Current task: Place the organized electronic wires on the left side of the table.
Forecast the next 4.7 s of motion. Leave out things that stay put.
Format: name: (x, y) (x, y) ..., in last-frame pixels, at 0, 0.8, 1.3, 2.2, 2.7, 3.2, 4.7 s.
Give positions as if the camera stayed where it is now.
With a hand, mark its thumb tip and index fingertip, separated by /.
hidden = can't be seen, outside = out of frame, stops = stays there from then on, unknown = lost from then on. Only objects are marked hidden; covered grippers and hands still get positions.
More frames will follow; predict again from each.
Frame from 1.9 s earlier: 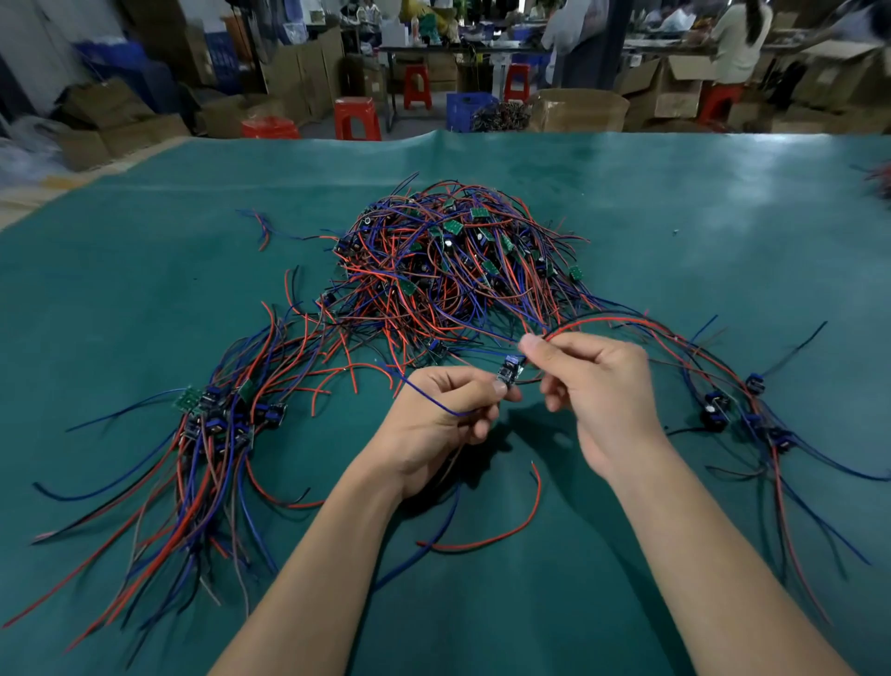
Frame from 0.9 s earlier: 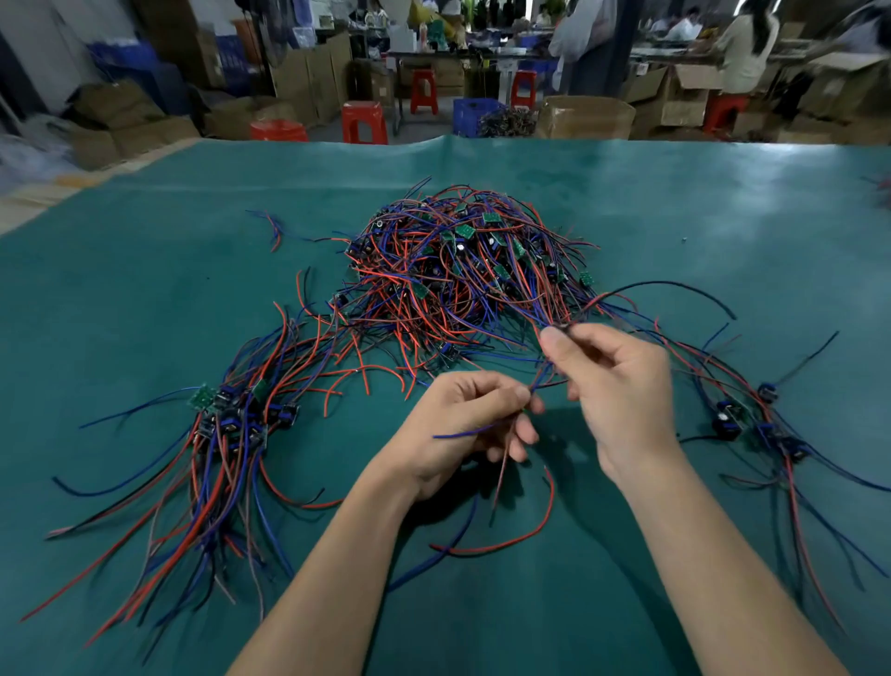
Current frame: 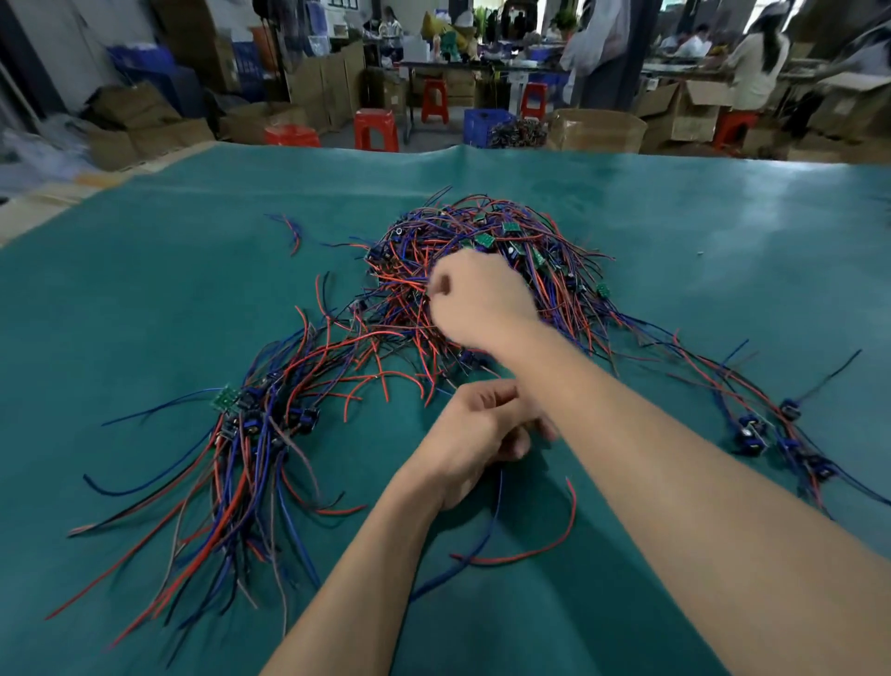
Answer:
small circuit board with wires: hidden (516, 291) (516, 291) (619, 302) (531, 370) (553, 380) (267, 362)
left hand: (534, 412)/(549, 423) (529, 406)/(549, 409) (530, 409)/(549, 408) (534, 395)/(551, 405) (531, 382)/(554, 404) (541, 394)/(561, 420) (524, 415)/(542, 405)
right hand: (442, 300)/(434, 298) (539, 300)/(525, 294) (521, 321)/(528, 292) (625, 305)/(604, 296) (540, 364)/(548, 370) (688, 327)/(693, 330) (290, 303)/(325, 366)

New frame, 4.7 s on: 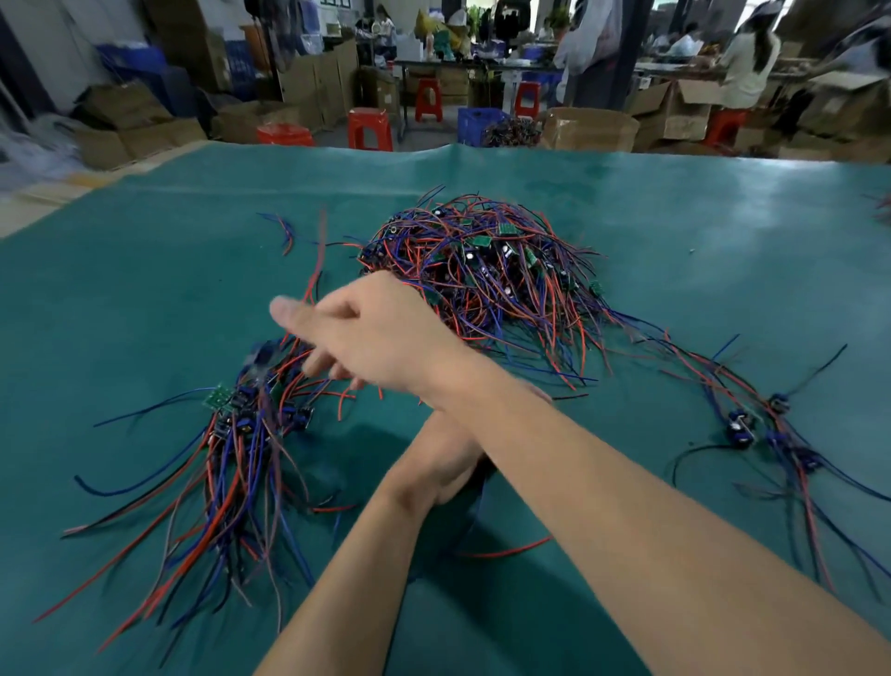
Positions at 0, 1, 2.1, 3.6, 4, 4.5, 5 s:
small circuit board with wires: hidden hidden (630, 257) (557, 400) (528, 370) (575, 339) (735, 318)
left hand: (517, 411)/(534, 402) (523, 405)/(547, 405) (520, 375)/(540, 386) (545, 406)/(559, 426) (515, 388)/(541, 389) (532, 391)/(556, 402) (526, 401)/(550, 410)
right hand: (282, 302)/(318, 364) (512, 294)/(509, 289) (640, 252)/(629, 232) (648, 327)/(639, 338) (626, 313)/(602, 346) (565, 340)/(577, 338) (742, 301)/(755, 317)

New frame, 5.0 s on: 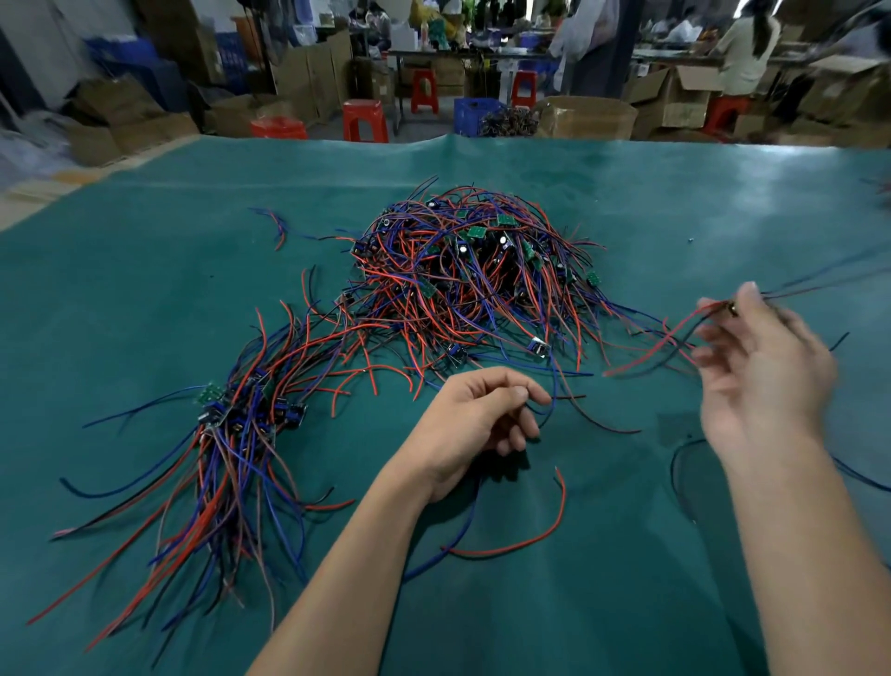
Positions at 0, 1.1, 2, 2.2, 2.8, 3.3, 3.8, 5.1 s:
small circuit board with wires: (734, 307) (217, 414) stops
small circuit board with wires: (537, 346) (543, 343) (530, 364) (538, 377) (523, 354) (581, 332) (725, 313) hidden
left hand: (522, 394)/(546, 403) (506, 367)/(521, 383) (524, 382)/(524, 399) (533, 391)/(534, 410) (515, 379)/(531, 379) (535, 394)/(547, 410) (523, 399)/(538, 402) (515, 398)/(530, 387)
right hand: (741, 289)/(754, 305) (524, 351)/(533, 334) (533, 351)/(532, 355) (572, 341)/(579, 352) (616, 323)/(606, 341) (565, 330)/(570, 339) (719, 287)/(728, 307) (529, 272)/(533, 283)

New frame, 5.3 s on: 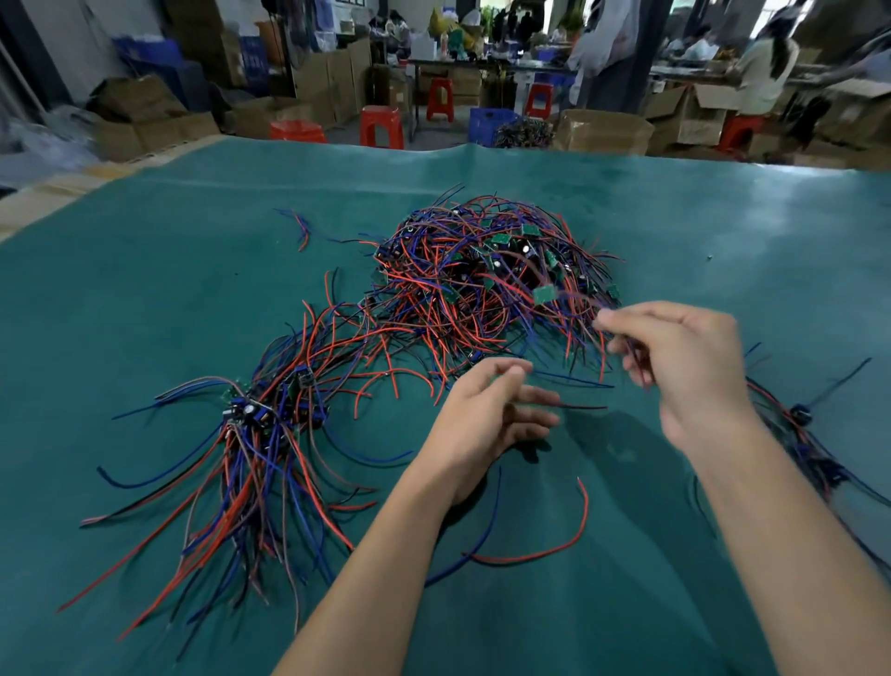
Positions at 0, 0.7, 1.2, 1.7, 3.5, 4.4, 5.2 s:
small circuit board with wires: (544, 294) (547, 379) (564, 388) (552, 380) (182, 446) stops
left hand: (519, 370)/(534, 371) (547, 396)/(565, 408) (559, 398)/(575, 422) (549, 391)/(568, 414) (519, 405)/(530, 399) (533, 393)/(548, 385) (526, 375)/(515, 374)
right hand: (597, 319)/(601, 331) (561, 363)/(560, 375) (599, 349)/(604, 366) (751, 345)/(752, 346) (362, 329)/(367, 338) (578, 300)/(566, 299) (627, 347)/(595, 350)

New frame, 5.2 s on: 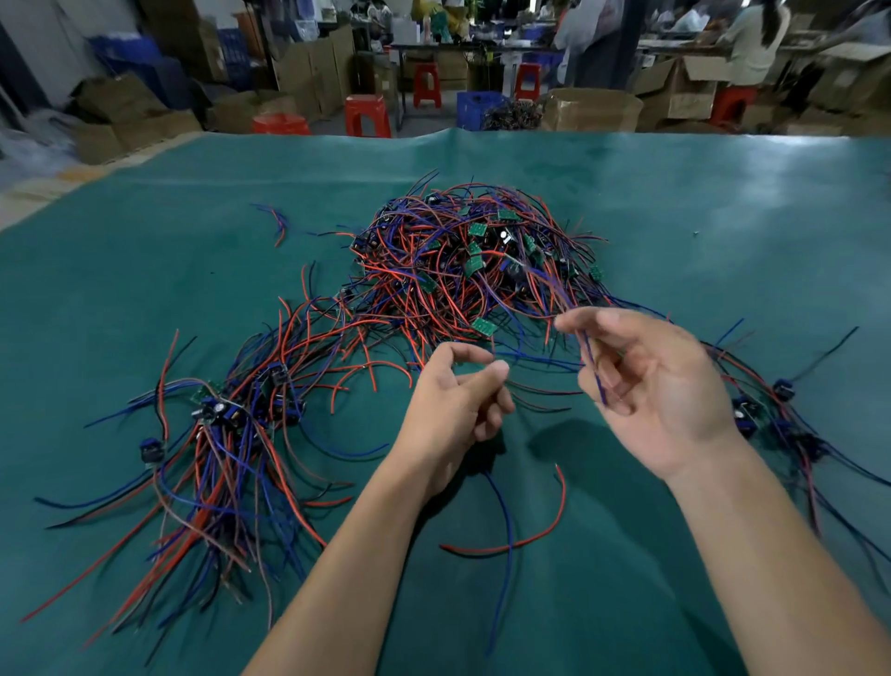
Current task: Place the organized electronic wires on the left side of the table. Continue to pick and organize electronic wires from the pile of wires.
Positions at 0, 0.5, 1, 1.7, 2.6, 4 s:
small circuit board with wires: (475, 262) (492, 357) (536, 367) (554, 385) (554, 342) hidden
left hand: (502, 361)/(491, 360) (501, 350)/(516, 368) (534, 379)/(540, 402) (542, 399)/(560, 409) (531, 383)/(551, 398) (524, 389)/(542, 399)
right hand: (596, 327)/(565, 332) (494, 397)/(507, 421) (541, 349)/(542, 353) (650, 304)/(668, 318) (541, 347)/(546, 353) (471, 297)/(475, 284)

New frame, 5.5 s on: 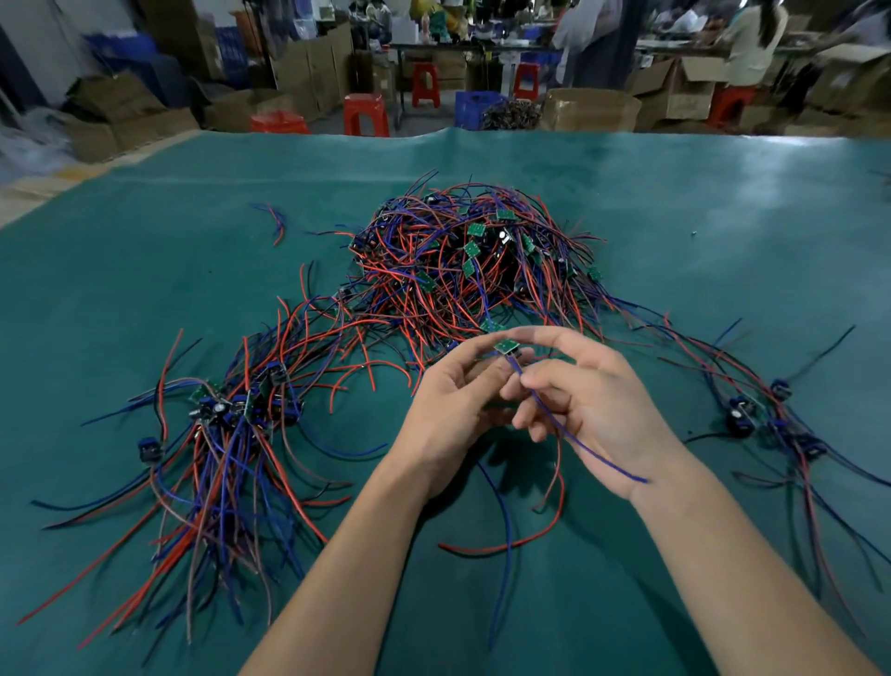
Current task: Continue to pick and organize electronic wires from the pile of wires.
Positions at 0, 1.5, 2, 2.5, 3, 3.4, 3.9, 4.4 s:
small circuit board with wires: (507, 346) (514, 359) (538, 370) (509, 349) (609, 315) (712, 276) (220, 300) (248, 414)
left hand: (510, 361)/(516, 341) (505, 351)/(537, 388) (525, 378)/(549, 399) (501, 363)/(527, 369) (532, 384)/(549, 404) (532, 387)/(550, 404) (525, 390)/(532, 379) (505, 383)/(522, 377)
right hand: (524, 384)/(508, 341) (534, 341)/(534, 348) (608, 314)/(606, 322) (616, 314)/(603, 336) (596, 304)/(603, 349) (706, 253)/(685, 287) (183, 252)/(266, 313) (503, 336)/(486, 323)

